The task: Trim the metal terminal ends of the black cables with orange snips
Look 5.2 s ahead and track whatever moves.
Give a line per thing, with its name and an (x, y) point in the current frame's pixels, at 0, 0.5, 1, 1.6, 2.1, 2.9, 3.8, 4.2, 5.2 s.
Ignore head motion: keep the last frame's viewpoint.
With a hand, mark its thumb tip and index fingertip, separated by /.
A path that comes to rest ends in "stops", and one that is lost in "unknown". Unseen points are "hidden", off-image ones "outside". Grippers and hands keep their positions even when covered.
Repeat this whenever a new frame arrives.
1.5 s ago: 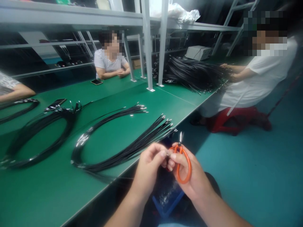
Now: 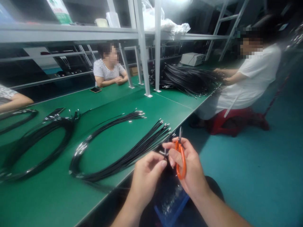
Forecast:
orange-handled snips: (180, 156) (182, 162) (179, 160) (174, 162) (182, 183) (179, 182) (183, 184) (185, 186) (182, 166)
black cable with metal terminal: (164, 156) (162, 156) (161, 156) (164, 157) (158, 154) (165, 155) (166, 157) (167, 156) (170, 159)
left hand: (166, 161)/(166, 165) (164, 160)/(161, 166) (164, 161)/(161, 166) (166, 161)/(166, 163) (157, 157)/(158, 156) (166, 159)/(166, 160) (166, 159)/(166, 162) (165, 159)/(167, 160) (168, 163)/(169, 167)
right hand: (168, 148)/(175, 142) (170, 152)/(177, 147) (165, 153)/(172, 145) (167, 161)/(166, 153) (169, 184)/(171, 168) (163, 173)/(165, 171) (166, 172)/(169, 174) (170, 179)/(174, 174) (170, 157)/(178, 151)

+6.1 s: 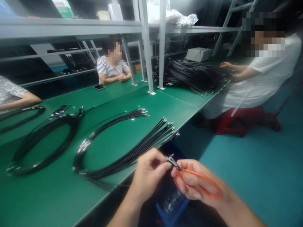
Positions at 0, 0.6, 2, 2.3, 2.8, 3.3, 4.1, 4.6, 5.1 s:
orange-handled snips: (193, 177) (196, 174) (204, 163) (200, 165) (198, 165) (189, 171) (189, 171) (188, 168) (186, 166)
black cable with metal terminal: (169, 159) (189, 189) hidden hidden hidden hidden hidden hidden hidden
black cable with metal terminal: hidden hidden (185, 162) (184, 162) (182, 165) (177, 163) (176, 163) (176, 160) (173, 157)
left hand: (170, 163)/(166, 167) (183, 183)/(184, 184) (184, 165)/(181, 170) (184, 166)/(182, 172) (181, 169)/(182, 174) (180, 166)/(177, 166) (178, 163)/(177, 168) (175, 160)/(173, 163) (166, 159)/(171, 158)
right hand: (182, 176)/(174, 176) (182, 166)/(184, 157) (192, 153)/(197, 147) (188, 154)/(193, 148) (186, 158)/(190, 151) (179, 162)/(184, 156) (178, 164)/(181, 156) (178, 160)/(180, 154) (176, 158)/(179, 152)

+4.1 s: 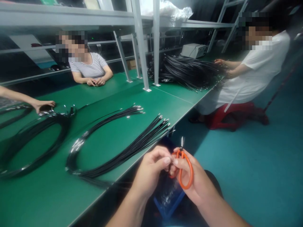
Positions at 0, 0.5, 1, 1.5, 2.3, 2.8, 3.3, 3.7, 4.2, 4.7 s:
orange-handled snips: (184, 166) (182, 163) (181, 161) (180, 155) (176, 160) (182, 185) (180, 182) (182, 183) (182, 186) (191, 177)
black cable with metal terminal: (170, 159) (171, 156) (168, 154) (164, 153) (164, 153) (160, 151) (164, 153) (163, 153) (164, 155) (166, 154)
left hand: (173, 159)/(172, 164) (170, 156)/(168, 159) (161, 155)/(167, 154) (167, 158)/(167, 162) (169, 158)/(166, 164) (160, 154)/(158, 155) (164, 158)/(164, 158) (164, 157)/(164, 158) (163, 158)/(163, 161) (166, 158)/(168, 159)
right hand: (173, 160)/(176, 152) (173, 156)/(175, 150) (171, 154)/(174, 148) (170, 146)/(173, 143) (166, 155)/(170, 147) (166, 182)/(167, 173) (161, 173)/(165, 170) (165, 171)/(168, 171) (163, 176)/(167, 173) (176, 168)/(179, 163)

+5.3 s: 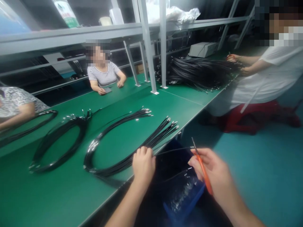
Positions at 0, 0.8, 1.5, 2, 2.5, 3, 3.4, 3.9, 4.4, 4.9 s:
orange-handled snips: (203, 168) (209, 164) (202, 165) (199, 167) (197, 165) (196, 164) (194, 163) (194, 159) (194, 161) (193, 162)
black cable with metal terminal: hidden (192, 161) (188, 161) (186, 161) (184, 157) (183, 155) (180, 156) (177, 154) (177, 154) (177, 157)
left hand: (151, 156)/(152, 157) (191, 162)/(190, 167) (189, 163)/(188, 167) (187, 161)/(187, 165) (184, 157)/(181, 159) (181, 155)/(180, 159) (171, 157)/(178, 156) (179, 159)/(179, 164) (179, 159)/(176, 164) (181, 160)/(177, 166)
right hand: (190, 157)/(192, 152) (196, 154)/(201, 146) (192, 157)/(193, 150) (188, 160)/(190, 153) (187, 158)/(188, 152) (186, 158)/(187, 150) (184, 156)/(185, 150) (183, 149)/(186, 144) (181, 152)/(187, 146) (178, 154)/(183, 147)

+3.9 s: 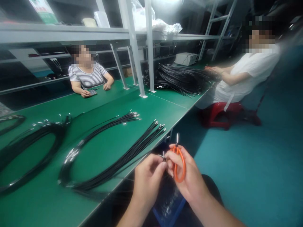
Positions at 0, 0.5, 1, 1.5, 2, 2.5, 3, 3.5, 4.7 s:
orange-handled snips: (178, 161) (178, 163) (177, 165) (181, 162) (175, 168) (179, 171) (179, 187) (179, 188) (188, 179)
left hand: (165, 163)/(166, 168) (165, 162)/(163, 168) (167, 164)/(163, 170) (165, 165)/(164, 170) (166, 165)/(164, 170) (159, 161)/(157, 165) (162, 164)/(162, 165) (163, 164)/(162, 165) (165, 163)/(166, 166)
right hand: (169, 152)/(172, 147) (166, 155)/(173, 148) (164, 157)/(169, 150) (171, 156)/(175, 147) (166, 162)/(169, 154) (171, 169)/(175, 156) (161, 180)/(164, 175) (159, 179)/(163, 176) (172, 170)/(177, 162)

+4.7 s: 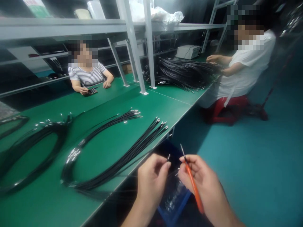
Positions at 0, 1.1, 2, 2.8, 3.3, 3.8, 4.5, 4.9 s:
orange-handled snips: (192, 180) (198, 184) (197, 183) (197, 159) (194, 161) (190, 162) (185, 170) (185, 168)
black cable with metal terminal: hidden hidden hidden (178, 147) (178, 162) (176, 163) (171, 162) (169, 161)
left hand: (167, 163)/(168, 166) (168, 163)/(165, 168) (171, 166)/(169, 169) (174, 151)/(176, 152) (176, 165)/(177, 169) (175, 168)/(178, 171) (172, 161)/(172, 165) (169, 158)/(169, 162)
right hand: (175, 171)/(180, 162) (189, 195)/(179, 181) (180, 182)/(180, 173) (185, 151)/(190, 145) (182, 153)/(188, 145) (180, 156)/(182, 149) (172, 162)/(177, 154) (173, 160)/(177, 153)

